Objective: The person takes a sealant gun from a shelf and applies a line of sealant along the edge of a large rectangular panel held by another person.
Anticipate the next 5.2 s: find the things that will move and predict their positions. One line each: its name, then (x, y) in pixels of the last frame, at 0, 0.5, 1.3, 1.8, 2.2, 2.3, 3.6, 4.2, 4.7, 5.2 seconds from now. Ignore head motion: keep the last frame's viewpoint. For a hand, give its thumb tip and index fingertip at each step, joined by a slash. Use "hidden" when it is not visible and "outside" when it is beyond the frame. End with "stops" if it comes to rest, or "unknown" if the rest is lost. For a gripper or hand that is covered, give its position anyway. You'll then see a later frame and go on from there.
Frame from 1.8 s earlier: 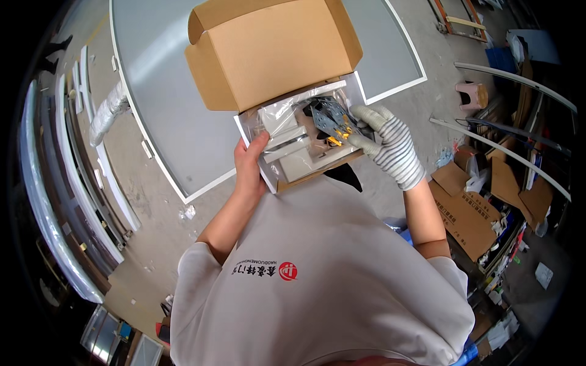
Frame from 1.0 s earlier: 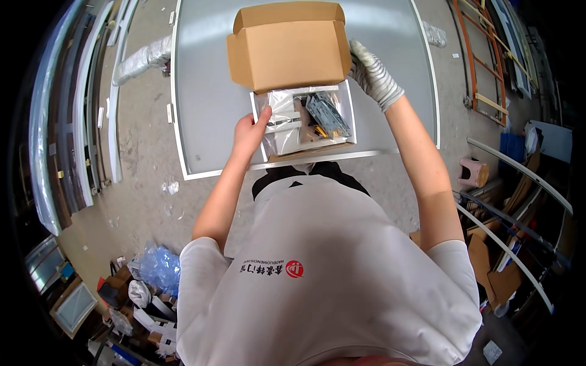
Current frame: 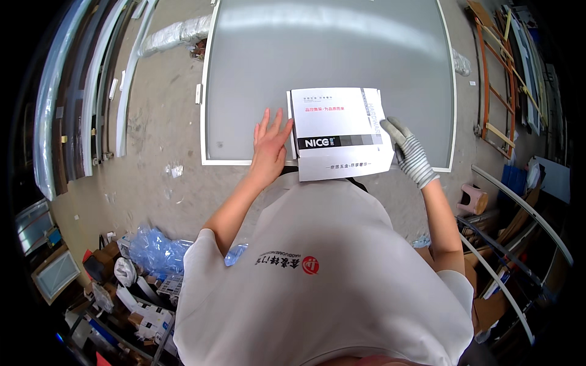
white cardboard hardware box: (337, 126) (336, 128) (348, 135) (339, 128) (364, 134) (369, 132) (342, 125) (341, 126) (403, 121) (397, 117)
left hand: (289, 144)/(287, 118) (305, 155)/(284, 141) (290, 127)/(272, 119) (298, 150)/(282, 108) (314, 167)/(315, 101) (315, 155)/(331, 105) (310, 158)/(302, 126) (311, 180)/(311, 140) (390, 143)/(410, 113) (374, 135)/(392, 100)
right hand: (388, 127)/(384, 119) (370, 144)/(381, 145) (391, 137)/(386, 133) (371, 127)/(374, 130) (391, 102)/(382, 105) (401, 94)/(386, 97) (367, 131)/(374, 123) (387, 131)/(369, 129) (424, 152)/(436, 123) (386, 147)/(395, 119)

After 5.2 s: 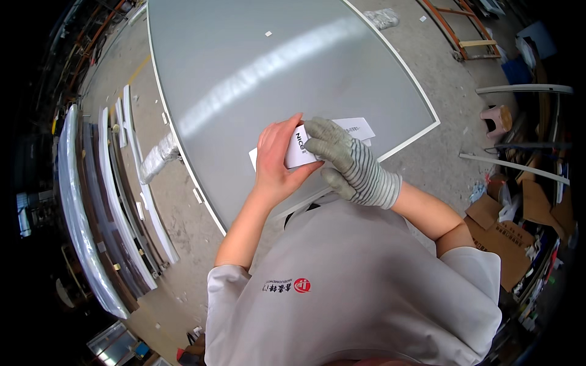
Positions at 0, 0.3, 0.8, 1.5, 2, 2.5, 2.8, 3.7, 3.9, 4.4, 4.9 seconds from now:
white cardboard hardware box: (307, 145) (285, 160) (273, 167) (293, 161) (286, 166) (283, 162) (289, 152) (267, 174) stops
black tape dispenser with yellow tape: hidden hidden hidden hidden (380, 44) (358, 68) (419, 38) (350, 184) (344, 192) (342, 192) (330, 180)
left hand: (319, 160)/(308, 126) (257, 184)/(246, 169) (262, 194)/(246, 185) (308, 174)/(293, 137) (293, 183)/(294, 148) (295, 165)/(271, 146) (299, 159)/(279, 138) (311, 164)/(312, 151) (319, 176)/(327, 172) (301, 170)/(293, 159) (284, 151)/(279, 145)
right hand: (326, 167)/(314, 143) (339, 159)/(325, 127) (326, 142)/(317, 129) (366, 148)/(342, 125) (414, 69)/(411, 69) (358, 68)/(364, 70) (413, 33)/(419, 33) (361, 199)/(356, 186) (360, 213)/(357, 192) (365, 215)/(348, 188) (337, 188)/(336, 185)

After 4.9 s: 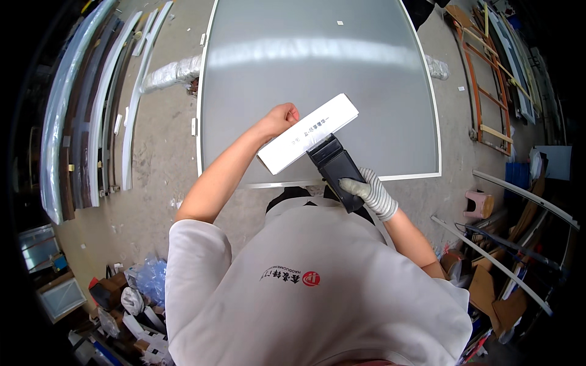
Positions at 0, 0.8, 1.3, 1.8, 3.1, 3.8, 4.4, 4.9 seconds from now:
white cardboard hardware box: (308, 134) (316, 123) (324, 152) (311, 156) (327, 137) (331, 142) (336, 142) (319, 157)
black tape dispenser with yellow tape: (338, 171) (334, 173) (414, 163) (356, 187) (362, 151) (384, 194) (445, 189) (410, 91)
left hand: (300, 127)/(297, 120) (310, 151)/(303, 124) (318, 167)/(324, 157) (332, 180)/(334, 171) (340, 193)/(318, 147) (338, 197)/(350, 187) (347, 171)/(334, 128) (323, 169)/(303, 142)
right hand: (342, 182)/(337, 180) (333, 176)/(332, 180) (410, 166)/(406, 166) (363, 201)/(357, 192) (366, 173)/(357, 174) (379, 220)/(395, 216) (426, 192)/(429, 198) (400, 88)/(400, 91)

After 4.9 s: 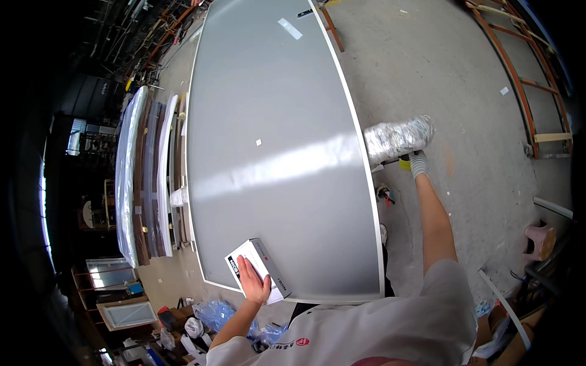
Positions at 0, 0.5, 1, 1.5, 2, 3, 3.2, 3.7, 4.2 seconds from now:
white cardboard hardware box: (257, 271) (256, 267) (261, 264) (283, 310) outside hidden hidden hidden hidden
black tape dispenser with yellow tape: (404, 162) (389, 170) stops
left hand: (268, 277)/(246, 259) (263, 265)/(246, 253) (272, 276)/(284, 274) (285, 307)/(294, 302) (400, 361)/(393, 353) (504, 342)/(501, 338) (505, 340)/(502, 339) unknown
right hand: (408, 147)/(413, 147) (409, 195)/(413, 193) (439, 230)/(440, 225) (380, 313)/(386, 302) outside outside unknown

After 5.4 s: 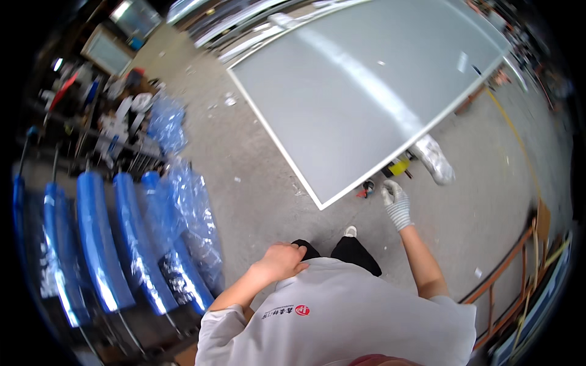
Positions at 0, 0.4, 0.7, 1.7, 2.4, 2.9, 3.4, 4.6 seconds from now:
green utility knife: hidden hidden hidden hidden outside outside hidden (322, 300)
left hand: (306, 266)/(301, 253) (295, 282)/(285, 281) (264, 298)/(259, 297) unknown
right hand: (382, 190)/(385, 184) (317, 204)/(321, 195) (317, 185)/(327, 180) (208, 266)/(211, 263) (207, 302)/(209, 299) (222, 314)/(224, 309) (254, 306)/(258, 304) (348, 287)/(340, 285)

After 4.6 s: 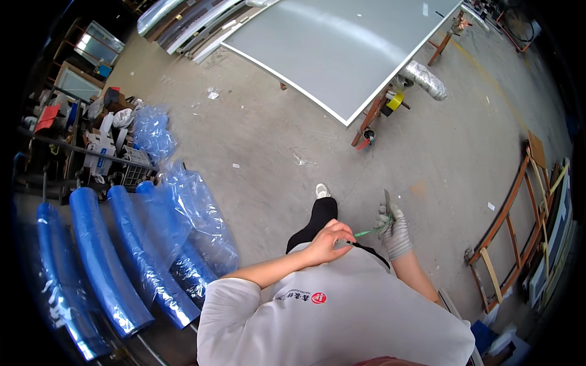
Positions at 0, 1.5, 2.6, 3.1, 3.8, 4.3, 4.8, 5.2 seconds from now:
green utility knife: (368, 232) (317, 92) (251, 56) (249, 66) (252, 76) (245, 74) (247, 75) (253, 83)
left hand: (348, 248)/(352, 240) (237, 81)/(238, 84) (214, 63)/(215, 65) (220, 65)/(221, 67) (216, 64)/(218, 66) stops
right hand: (393, 201)/(384, 202) (302, 73)/(305, 78) (235, 42)/(236, 45) (236, 47)/(237, 47) (244, 58)/(239, 55) (237, 50)/(234, 50) (238, 52)/(238, 55) (243, 57)/(237, 57)

